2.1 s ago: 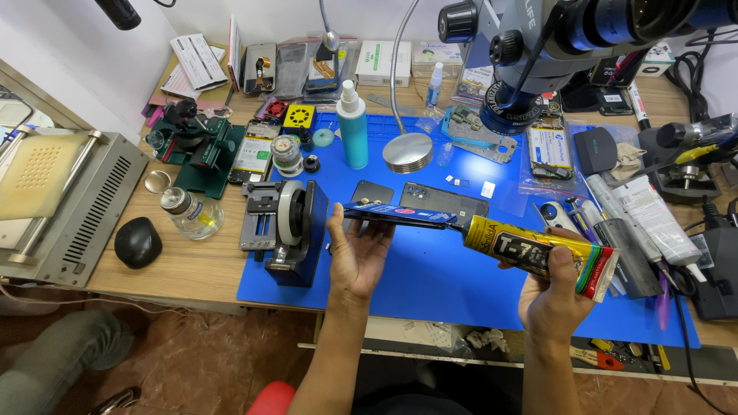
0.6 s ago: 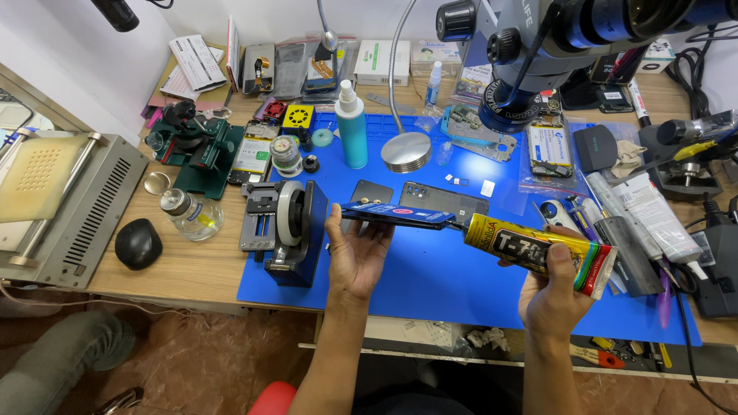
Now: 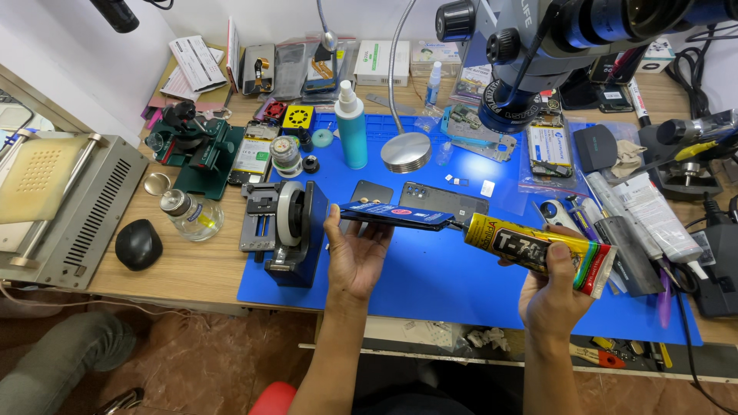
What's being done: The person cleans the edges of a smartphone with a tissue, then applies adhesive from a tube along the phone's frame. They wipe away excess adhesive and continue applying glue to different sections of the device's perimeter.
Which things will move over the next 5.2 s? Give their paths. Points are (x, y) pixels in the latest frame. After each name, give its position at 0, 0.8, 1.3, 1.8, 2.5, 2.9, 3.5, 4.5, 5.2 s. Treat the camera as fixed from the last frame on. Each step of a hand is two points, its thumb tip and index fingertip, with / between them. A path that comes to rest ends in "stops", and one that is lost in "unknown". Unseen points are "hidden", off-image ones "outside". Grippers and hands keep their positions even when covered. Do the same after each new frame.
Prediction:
right hand: (559, 244)/(555, 231) (558, 242)/(554, 229) (558, 244)/(557, 231) (558, 243)/(556, 230) (557, 241)/(556, 230) (559, 240)/(559, 231) (559, 240)/(561, 232) (573, 252)/(563, 238) (570, 251)/(564, 236)

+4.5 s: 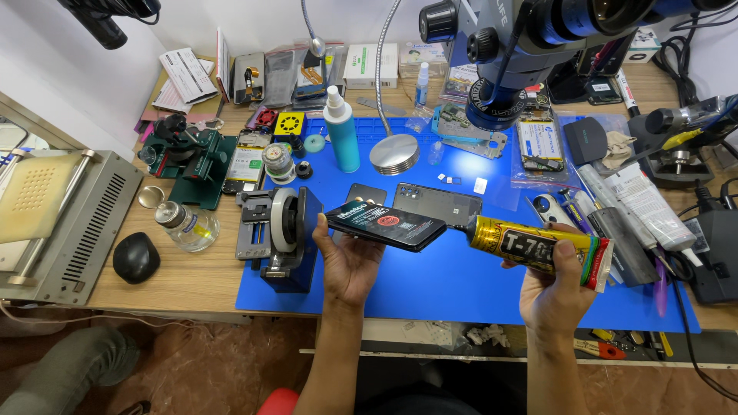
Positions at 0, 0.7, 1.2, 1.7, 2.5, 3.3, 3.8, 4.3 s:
yellow T-7000 adhesive tube: (537, 248) (536, 248) (535, 250) (539, 271) (527, 263) (525, 272) stops
right hand: (562, 245)/(553, 231) (559, 244)/(554, 229) (558, 245)/(550, 229) (578, 263)/(555, 240) (497, 256)/(527, 223) (473, 249)/(462, 233) (472, 253)/(463, 234) (469, 255)/(460, 237)

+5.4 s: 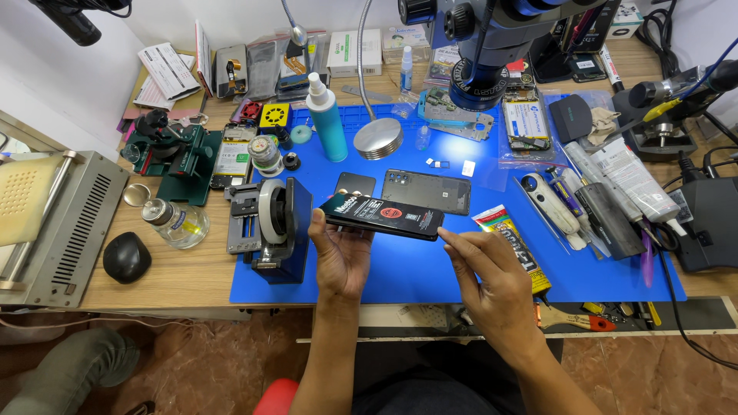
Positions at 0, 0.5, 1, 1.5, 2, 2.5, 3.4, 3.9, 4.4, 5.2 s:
black smartphone with printed screen film: (382, 216) (380, 216) (374, 214) (369, 216) (361, 220) (382, 233) (382, 225) (392, 230) (409, 242) (414, 246)
crumpled white tissue: (466, 317) (466, 317) (466, 317) (466, 317) (466, 317) (470, 314) (442, 253) (450, 256) (444, 252) (404, 269)
left hand: (315, 211)/(339, 195) (316, 215)/(335, 198) (325, 220)/(318, 197) (329, 225)/(313, 195) (320, 231)/(301, 201) (343, 247)/(320, 210) (351, 239)/(326, 204) (385, 248)/(349, 200) (433, 273)/(399, 204) (435, 282)/(416, 210)
right hand: (451, 250)/(443, 228) (446, 251)/(441, 228) (438, 246)/(435, 221) (467, 249)/(446, 242) (483, 283)/(468, 270) (469, 325)/(493, 323) (458, 272)/(456, 266) (452, 268)/(458, 268) (457, 267)/(462, 263) (464, 250)/(483, 268)

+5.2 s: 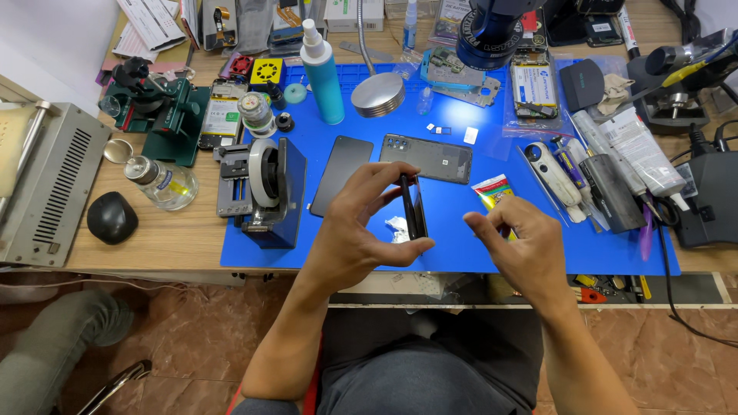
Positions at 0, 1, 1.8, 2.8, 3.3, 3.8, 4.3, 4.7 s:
black smartphone with printed screen film: (414, 210) (432, 200) (443, 196) (383, 184) (385, 195) (390, 201) stops
yellow T-7000 adhesive tube: (507, 217) (507, 217) (507, 217) (516, 224) (633, 191) (588, 231) (583, 229) (579, 227)
left hand: (433, 248)/(417, 171) (446, 241)/(437, 160) (445, 251)/(431, 175) (386, 200)/(373, 157) (391, 204)/(382, 165) (396, 205)/(394, 173) (381, 201)/(399, 177) (378, 206)/(400, 179)
right hand: (463, 217)/(482, 236) (430, 247)/(467, 121) (433, 242)/(492, 102) (510, 232)/(534, 193) (611, 199)/(625, 153) (566, 227)/(592, 197) (558, 229)/(571, 196) (555, 225)/(564, 190)

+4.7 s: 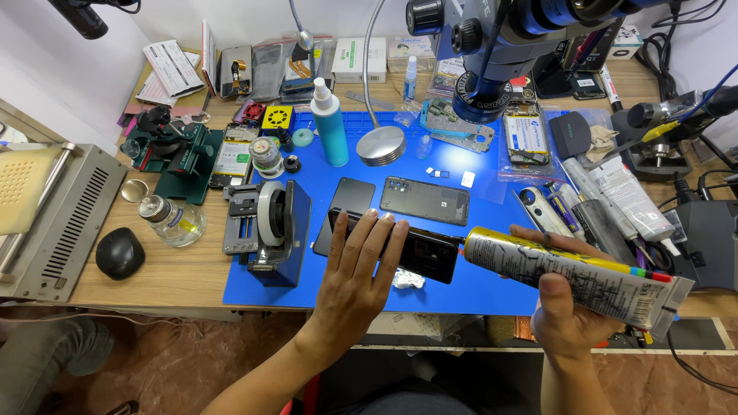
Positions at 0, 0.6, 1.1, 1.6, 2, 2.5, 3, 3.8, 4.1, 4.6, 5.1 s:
yellow T-7000 adhesive tube: (572, 274) (566, 272) (559, 267) (559, 266) (562, 267) (569, 268) (577, 269) (580, 270) (578, 270) (574, 272) (571, 272)
left hand: (382, 248)/(403, 224) (389, 247)/(407, 226) (395, 251)/(412, 231) (396, 251)/(415, 233) (395, 253)/(415, 234) (386, 254)/(409, 232) (383, 254)/(408, 230) (382, 254)/(403, 228) (381, 254)/(402, 227) (382, 260)/(400, 227) (380, 263)/(399, 227)
right hand: (550, 271)/(557, 238) (544, 269)/(547, 236) (534, 262)/(532, 234) (535, 258)/(533, 232) (539, 258)/(537, 235) (545, 259)/(545, 235) (551, 261)/(553, 237) (554, 262)/(559, 236) (553, 262)/(557, 236) (549, 263)/(555, 239) (545, 263)/(546, 240)

